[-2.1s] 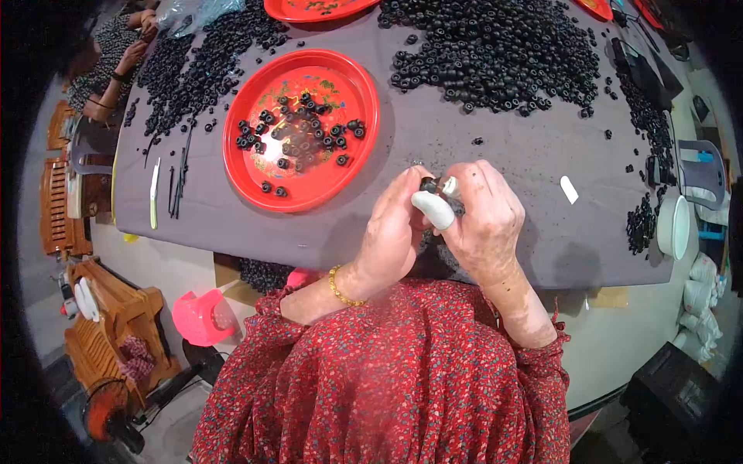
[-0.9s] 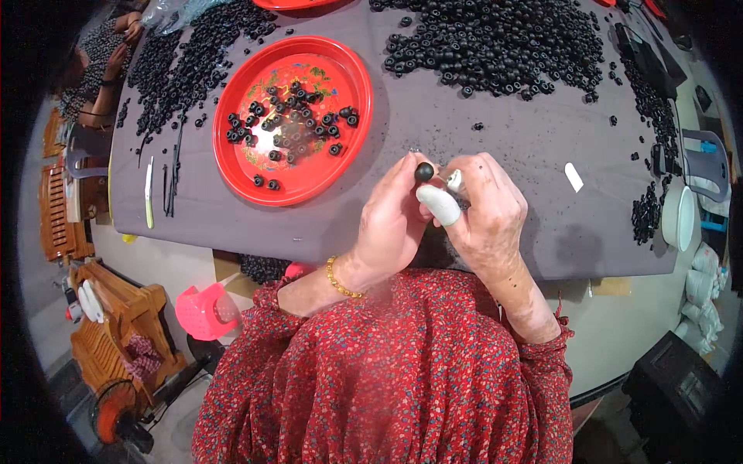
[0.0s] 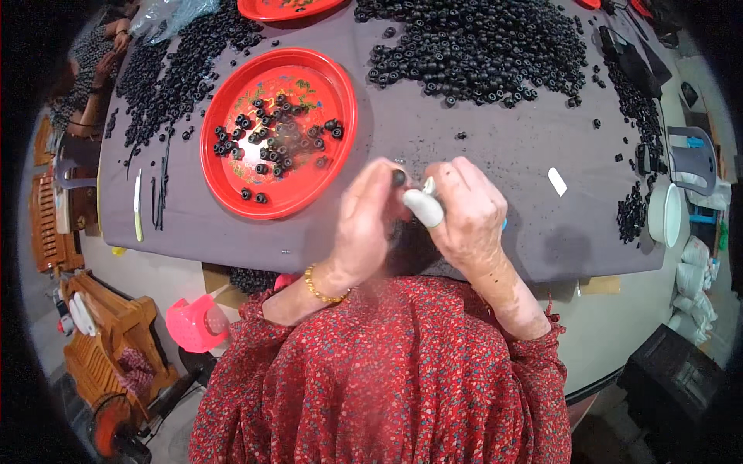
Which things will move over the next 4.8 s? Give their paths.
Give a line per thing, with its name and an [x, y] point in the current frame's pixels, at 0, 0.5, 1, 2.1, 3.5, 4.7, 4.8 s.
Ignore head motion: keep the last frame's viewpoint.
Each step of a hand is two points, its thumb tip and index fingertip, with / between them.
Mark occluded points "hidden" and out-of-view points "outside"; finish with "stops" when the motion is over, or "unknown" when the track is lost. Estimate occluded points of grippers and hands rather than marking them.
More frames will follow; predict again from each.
small knife with blue handle and white-taped blade: [428, 186] [489, 130] [468, 145] [441, 185] [444, 200] [434, 199] [435, 199]
black plastic bead: hidden hidden [430, 139] [417, 183] [421, 188] stops
left hand: [378, 167]/[402, 182] [281, 140]/[272, 129] [396, 152]/[415, 162] [389, 167]/[423, 178] [401, 169]/[424, 193] stops
right hand: [413, 188]/[434, 180] [458, 106]/[461, 91] [440, 139]/[448, 137] [407, 200]/[445, 187] [417, 210]/[445, 197] [420, 202]/[444, 195] [420, 204]/[444, 196]

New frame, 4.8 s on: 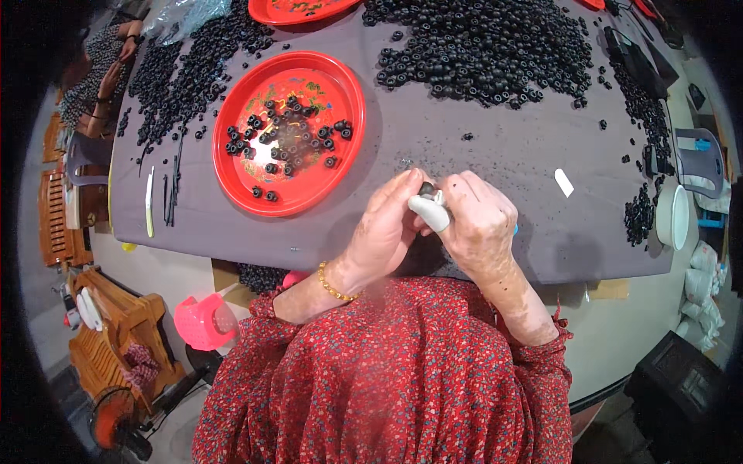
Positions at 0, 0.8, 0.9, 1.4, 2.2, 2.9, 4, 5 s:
small knife with blue handle and white-taped blade: [439, 197] [442, 179] [432, 160] [479, 113] [449, 176] [438, 181] [435, 198] [462, 114]
black plastic bead: hidden hidden hidden hidden [408, 166] [421, 184] [420, 192] hidden
left hand: [407, 169]/[431, 189] [392, 175]/[410, 196] [378, 172]/[397, 191] [303, 145]/[294, 133] [391, 155]/[416, 172] [406, 167]/[426, 187] [405, 167]/[425, 187] [358, 164]/[372, 179]
right hand: [425, 202]/[447, 195] [410, 182]/[415, 186] [413, 160]/[426, 162] [453, 103]/[455, 87] [421, 188]/[441, 162] [402, 200]/[447, 187] [412, 197]/[445, 196] [457, 122]/[463, 115]

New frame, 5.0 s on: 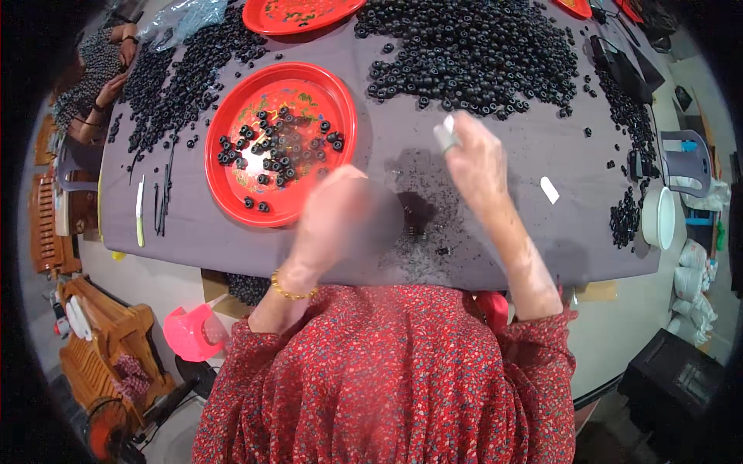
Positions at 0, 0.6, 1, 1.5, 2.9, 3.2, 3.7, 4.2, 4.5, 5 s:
small knife with blue handle and white-taped blade: [449, 125] [475, 128] [458, 115] [446, 203] [426, 195] [423, 195] [426, 214] [450, 205] [445, 199] [474, 90]
black plastic bead: hidden hidden hidden [416, 185] [407, 197] [406, 196] [414, 208] [412, 192] hidden hidden
left hand: [349, 176]/[363, 190] [322, 161]/[327, 153] [394, 180]/[407, 188] [408, 186]/[415, 190] [377, 184]/[408, 189] [377, 184]/[408, 188] [392, 185]/[415, 203] [398, 184]/[416, 210] [394, 188]/[411, 209] [306, 165]/[315, 165]
right hand: [445, 133]/[450, 127] [450, 110]/[452, 104] [462, 125]/[465, 108] [422, 199]/[422, 179] [395, 209]/[431, 189] [398, 204]/[433, 188] [404, 216]/[435, 208] [419, 206]/[429, 197] [415, 198]/[417, 198] [461, 92]/[471, 88]

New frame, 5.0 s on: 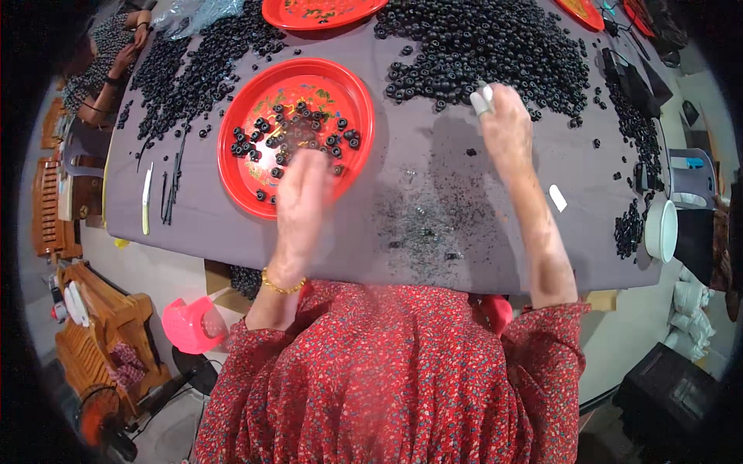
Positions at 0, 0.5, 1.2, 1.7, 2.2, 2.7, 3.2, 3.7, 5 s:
small knife with blue handle and white-taped blade: [489, 95] [472, 86] [465, 189] [460, 184] [443, 195] [442, 203] [437, 219] [465, 174] [467, 194]
black plastic bead: hidden hidden [427, 174] [415, 181] [426, 197] [425, 205] [424, 214] [358, 168] hidden
left hand: [322, 160]/[330, 161] [331, 155]/[334, 146] [415, 173]/[436, 184] [399, 171]/[421, 193] [404, 189]/[430, 193] [406, 192]/[428, 195] [405, 195]/[428, 207] [346, 166]/[358, 169] [397, 168]/[408, 156]
right hand: [476, 97]/[485, 93] [466, 92]/[473, 80] [436, 185]/[439, 174] [446, 189]/[453, 171] [409, 210]/[452, 198] [409, 211]/[451, 202] [416, 217]/[443, 213] [452, 174]/[470, 171] [449, 155]/[448, 146]

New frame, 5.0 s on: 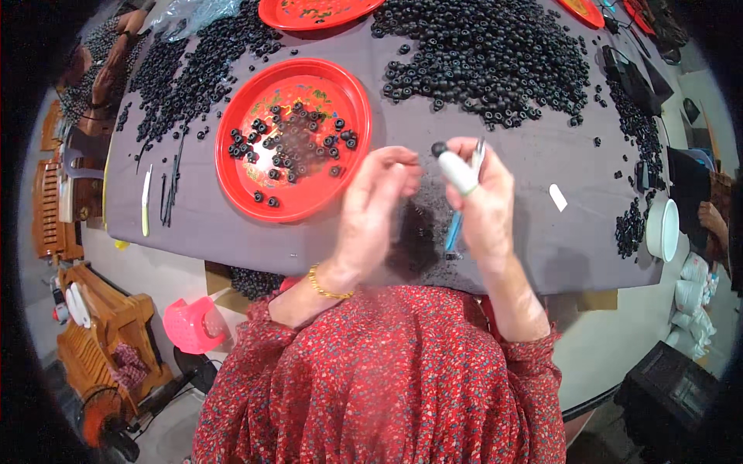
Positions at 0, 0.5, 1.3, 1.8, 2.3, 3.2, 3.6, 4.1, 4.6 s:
small knife with blue handle and white-taped blade: [466, 195] [456, 197] [449, 191] [443, 189] [442, 195] [450, 209] [465, 210] [454, 177] [504, 132]
black plastic bead: [439, 150] [424, 185] [421, 188] [424, 188] [425, 194] [421, 198] [422, 194] [405, 191] hidden
left hand: [395, 169]/[407, 157] [406, 177]/[418, 178] [402, 181]/[429, 183] [402, 180]/[426, 180] [400, 182]/[422, 185] [398, 185]/[421, 199] [407, 187]/[427, 195] [388, 184]/[407, 189] [278, 154]/[278, 142]
right hand: [447, 156]/[446, 147] [424, 196]/[433, 176] [420, 204]/[449, 188] [420, 195]/[452, 187] [421, 196]/[451, 189] [423, 210]/[444, 199] [429, 203]/[431, 193] [432, 179]/[439, 170] [482, 111]/[480, 99]

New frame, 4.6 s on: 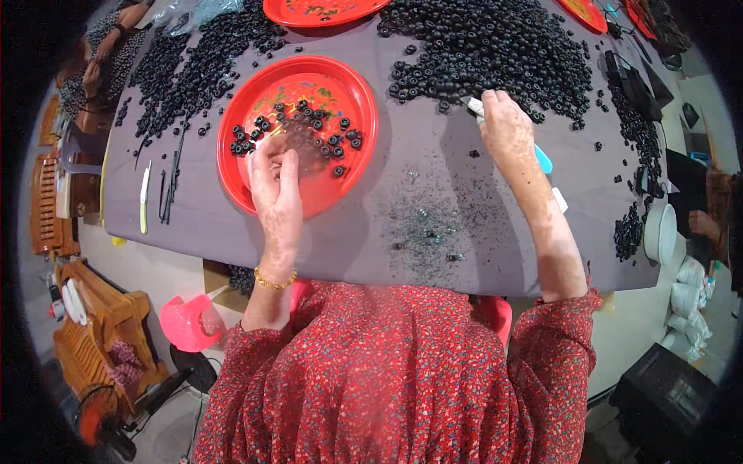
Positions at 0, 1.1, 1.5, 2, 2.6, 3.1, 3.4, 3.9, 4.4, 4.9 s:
small knife with blue handle and white-taped blade: [509, 135] [469, 190] [453, 190] [455, 198] [455, 201] [452, 212] [461, 210] [458, 207] [464, 208] [494, 104]
black plastic bead: hidden [432, 190] [435, 191] [437, 197] [438, 201] [442, 206] [438, 202] [432, 198] [426, 202] hidden
left hand: [283, 151]/[283, 139] [413, 176]/[437, 187] [411, 180]/[438, 184] [419, 186]/[439, 192] [419, 188]/[438, 196] [418, 189]/[441, 200] [421, 187]/[442, 204] [414, 182]/[437, 199] [412, 187]/[430, 204] [315, 155]/[329, 157]
right hand: [487, 113]/[486, 101] [440, 201]/[454, 176] [423, 203]/[453, 177] [426, 205]/[456, 187] [427, 209]/[458, 197] [436, 212]/[462, 207] [439, 215]/[462, 209] [428, 214]/[456, 202] [431, 206]/[434, 197] [485, 111]/[492, 108]

